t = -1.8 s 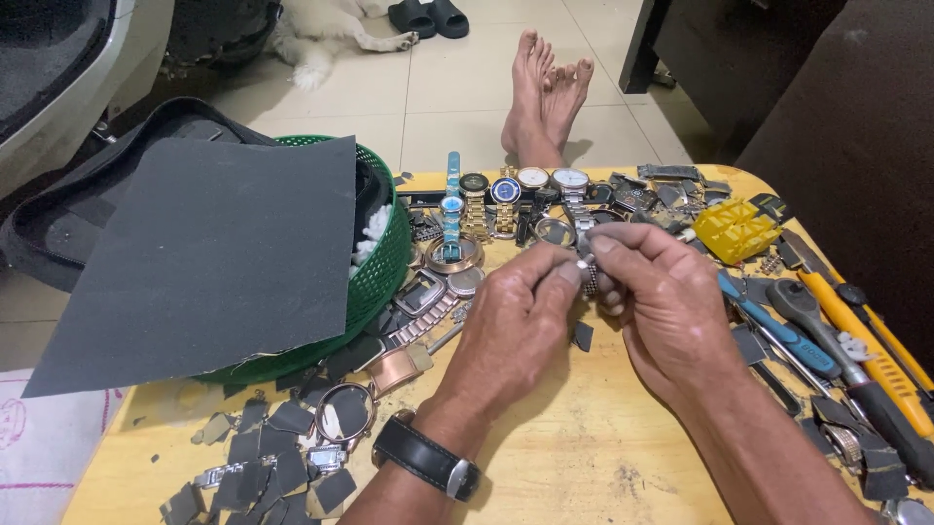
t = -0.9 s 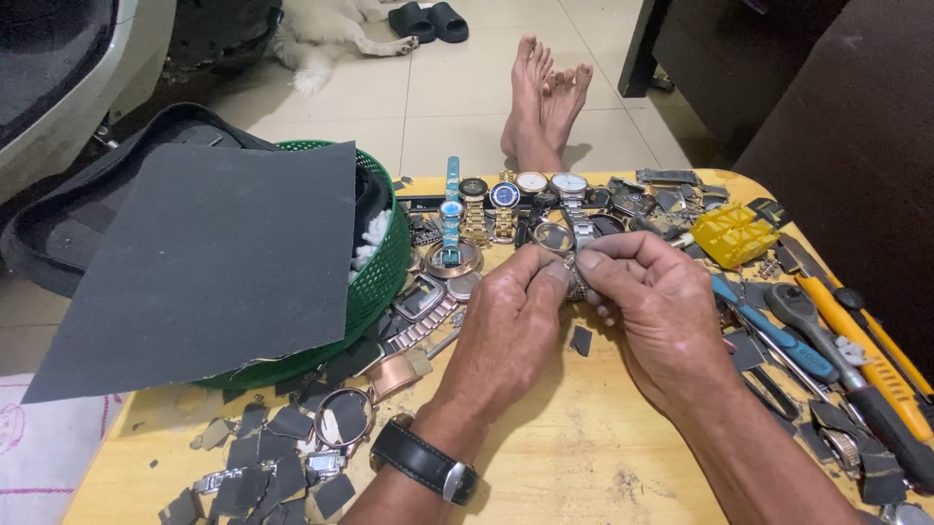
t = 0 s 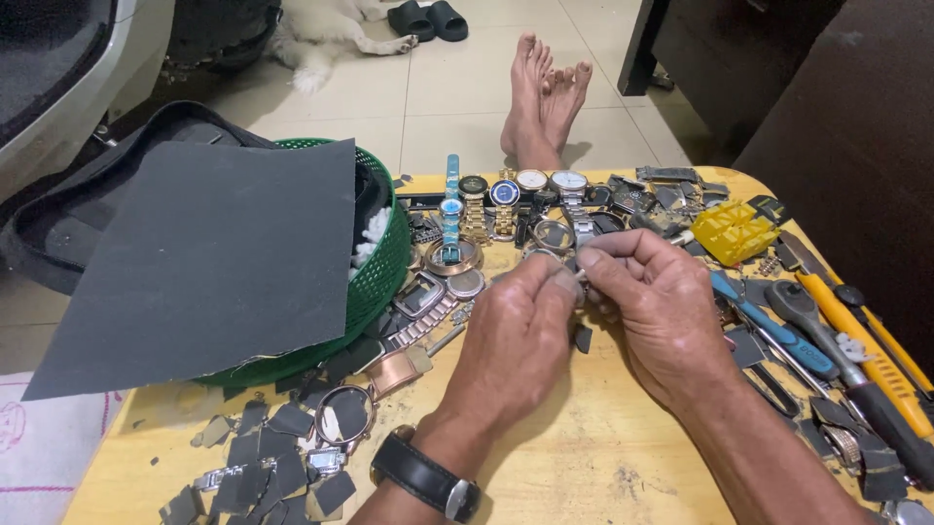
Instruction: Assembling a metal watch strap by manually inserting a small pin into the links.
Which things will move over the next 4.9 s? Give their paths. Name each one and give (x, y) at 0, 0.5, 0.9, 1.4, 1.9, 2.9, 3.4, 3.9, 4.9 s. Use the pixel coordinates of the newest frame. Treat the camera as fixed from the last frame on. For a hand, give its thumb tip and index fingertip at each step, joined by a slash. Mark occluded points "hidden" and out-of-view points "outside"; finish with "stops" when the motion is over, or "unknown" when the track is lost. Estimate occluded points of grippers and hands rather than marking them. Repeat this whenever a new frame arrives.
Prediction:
left hand: (565, 283)/(575, 309) (558, 275)/(576, 297) (570, 280)/(585, 306) (572, 280)/(589, 308) (563, 277)/(583, 297) (567, 285)/(583, 301) (553, 275)/(567, 291) (561, 286)/(575, 285) (546, 270)/(563, 275)
right hand: (590, 263)/(587, 250) (594, 254)/(586, 251) (591, 249)/(571, 260) (592, 249)/(588, 267) (589, 261)/(584, 254) (586, 251)/(588, 240) (577, 270)/(574, 260) (581, 267)/(577, 248) (573, 296)/(562, 242)

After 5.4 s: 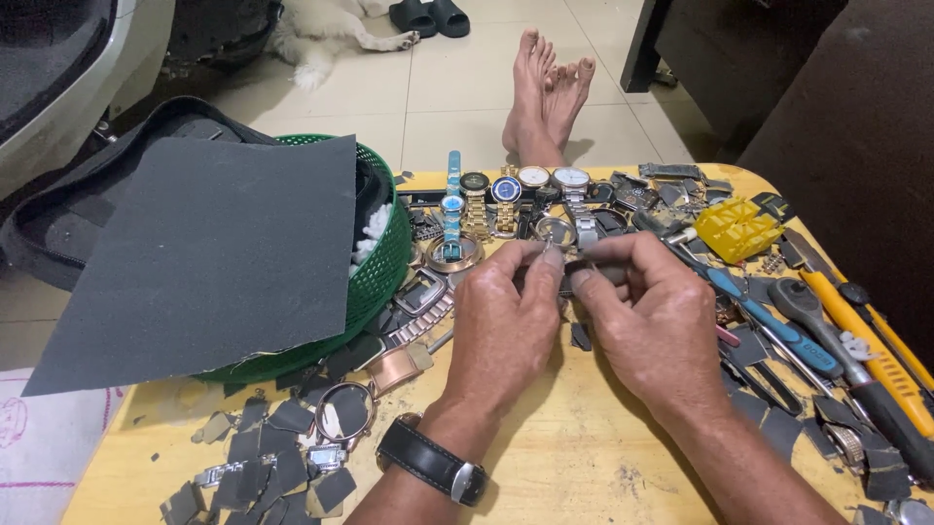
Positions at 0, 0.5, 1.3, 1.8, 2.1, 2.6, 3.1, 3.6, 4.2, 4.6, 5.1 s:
silver watch with metal link strap: (566, 274) (571, 279) (566, 264) (592, 275) (595, 277) (589, 279) (579, 277) stops
small folded dark sandpaper piece: (576, 265) (582, 268) (588, 261) (597, 258) (600, 250) (586, 253) stops
left hand: (554, 263)/(559, 254) (560, 259)/(574, 272) (572, 280)/(580, 279) (583, 288)/(602, 292) (578, 285)/(592, 268) (577, 284)/(592, 270) (567, 275)/(571, 291) (566, 291)/(575, 280) (557, 274)/(573, 274) stops
right hand: (583, 284)/(587, 259) (593, 282)/(591, 262) (609, 269)/(603, 242) (620, 259)/(617, 244) (623, 252)/(611, 232) (597, 267)/(593, 248) (593, 271)/(590, 278) (599, 272)/(591, 296) (606, 267)/(591, 280) (610, 261)/(594, 272) (601, 267)/(587, 284)

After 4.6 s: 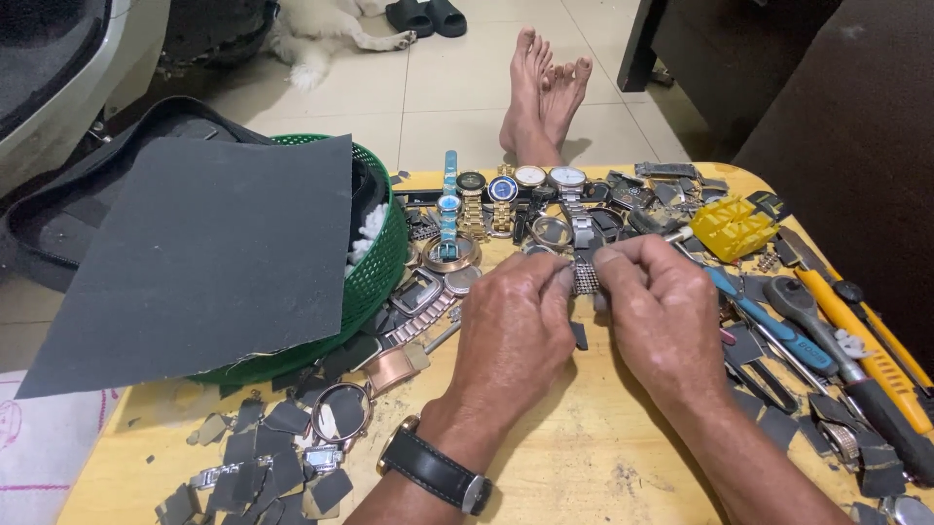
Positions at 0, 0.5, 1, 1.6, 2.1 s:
right hand: (609, 260)/(592, 271) (599, 267)/(585, 283) (600, 263)/(585, 283) (611, 262)/(598, 274) (601, 257)/(592, 299)

